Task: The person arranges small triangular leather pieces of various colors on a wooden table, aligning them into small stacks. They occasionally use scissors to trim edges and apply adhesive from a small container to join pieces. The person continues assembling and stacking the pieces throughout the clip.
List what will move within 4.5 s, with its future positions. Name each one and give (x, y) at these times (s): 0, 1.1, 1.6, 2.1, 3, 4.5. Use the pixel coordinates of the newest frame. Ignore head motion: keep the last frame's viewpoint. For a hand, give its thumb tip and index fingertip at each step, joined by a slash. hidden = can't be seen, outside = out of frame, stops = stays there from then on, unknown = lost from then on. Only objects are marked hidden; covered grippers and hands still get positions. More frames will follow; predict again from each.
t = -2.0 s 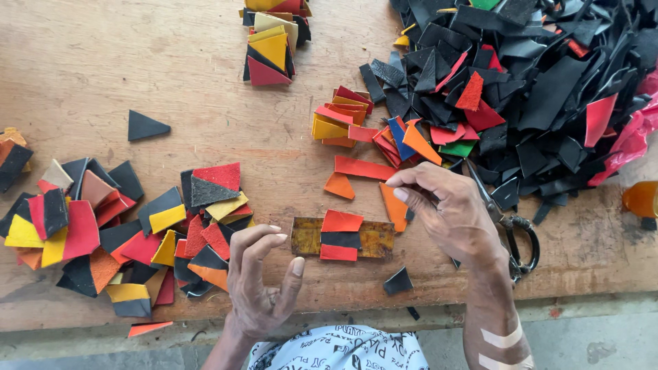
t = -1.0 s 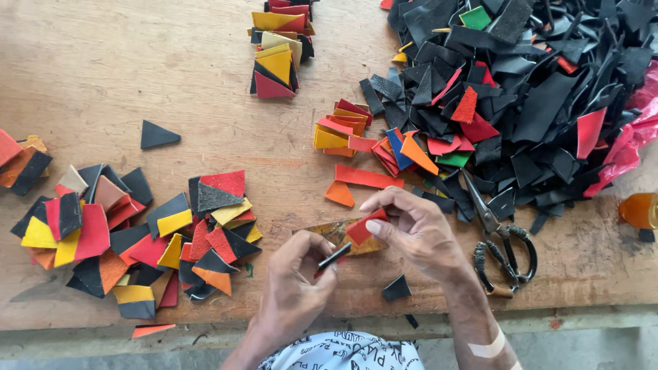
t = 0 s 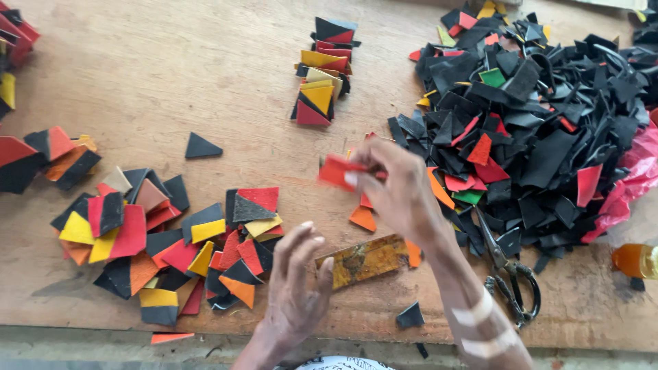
red leather piece: (338, 174) (312, 130) stops
black and red striped leather piece: (335, 162) (316, 116) stops
grey and red diagonal leather piece: (255, 205) (255, 205) (287, 180) (376, 283) (373, 285) (380, 282)
short black leather strip: (438, 238) (438, 238) (438, 238) (438, 238) (438, 238) (453, 235)
left hand: (329, 262)/(319, 238) (314, 265)/(317, 249) (313, 256)/(307, 246) (348, 292)/(343, 235) (351, 295)/(361, 251) (353, 292)/(356, 263)
right hand: (349, 179)/(355, 164) (280, 175)/(281, 139) (305, 182)/(295, 168) (391, 273)/(385, 264) (387, 308)/(390, 272) (462, 244)/(458, 233)

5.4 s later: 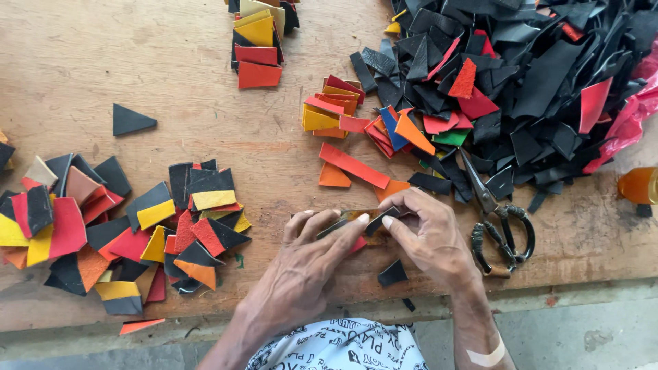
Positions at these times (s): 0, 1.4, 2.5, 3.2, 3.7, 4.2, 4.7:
short black leather strip: (381, 219) (381, 220) (335, 220) stops
left hand: (325, 272)/(358, 218) (331, 238)/(336, 227) (326, 270)/(341, 242) (325, 270)/(345, 242) (319, 257)/(312, 236) (287, 241)/(277, 224) (335, 242)/(314, 206)
right hand: (387, 220)/(385, 207) (386, 217)/(379, 196) (347, 218)/(329, 206) (363, 222)/(352, 199) (372, 215)/(359, 192) (411, 208)/(408, 181) (345, 222)/(345, 209)

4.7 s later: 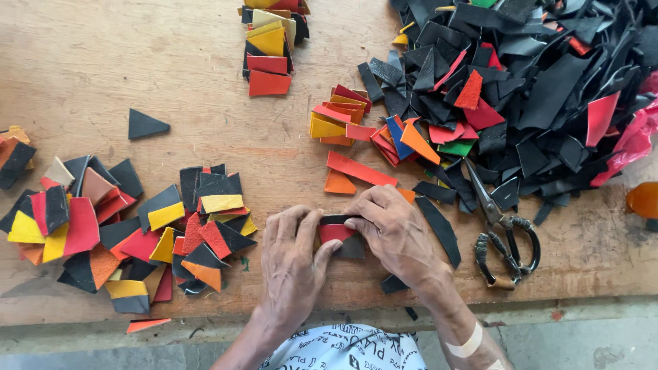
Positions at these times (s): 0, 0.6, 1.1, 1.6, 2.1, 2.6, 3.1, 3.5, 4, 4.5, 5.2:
grey and red diagonal leather piece: (340, 241) (334, 241) (323, 216) (311, 191) (278, 68) (269, 56) (286, 41) stops
short black leather strip: (338, 219) (370, 237) (333, 229) (309, 183) (277, 83) (268, 76) (286, 63) stops
black and yellow leather piece: (221, 194) (221, 194) (221, 194) (221, 194) (221, 194) (221, 194) (221, 194) (218, 188) (271, 166) (351, 228) (344, 229)
left hand: (338, 244)/(318, 207) (333, 251)/(327, 243) (319, 220)/(319, 195) (298, 223)/(261, 178) (294, 218)/(285, 188) (296, 220)/(289, 189) (291, 230)/(291, 203) (300, 247)/(297, 238) (301, 252)/(299, 241) (307, 224)/(310, 205) (318, 256)/(317, 204)
right hand: (348, 224)/(349, 211) (382, 234)/(380, 215) (342, 224)/(345, 211) (320, 203)/(315, 173) (276, 91)/(289, 57) (261, 73)/(257, 49) (254, 75)/(250, 48) (222, 198)/(205, 169) (278, 166)/(269, 149) (359, 229)/(338, 217) (340, 258)/(357, 206)

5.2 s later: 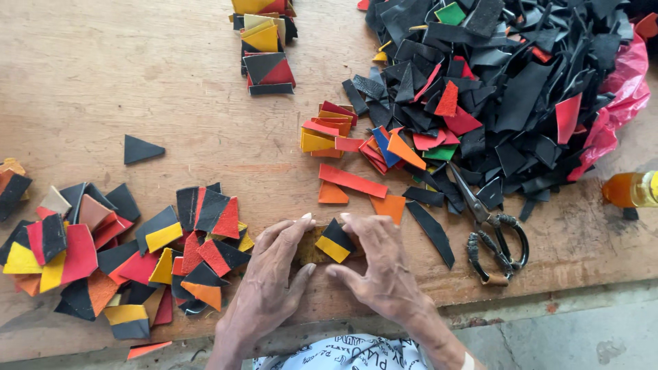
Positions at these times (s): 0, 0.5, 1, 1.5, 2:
black and yellow leather piece: (335, 242) (339, 255) stops
right hand: (333, 270)/(345, 218) (346, 272)/(347, 219) (347, 270)/(351, 223) (445, 201)/(444, 182) (434, 207)/(438, 188)

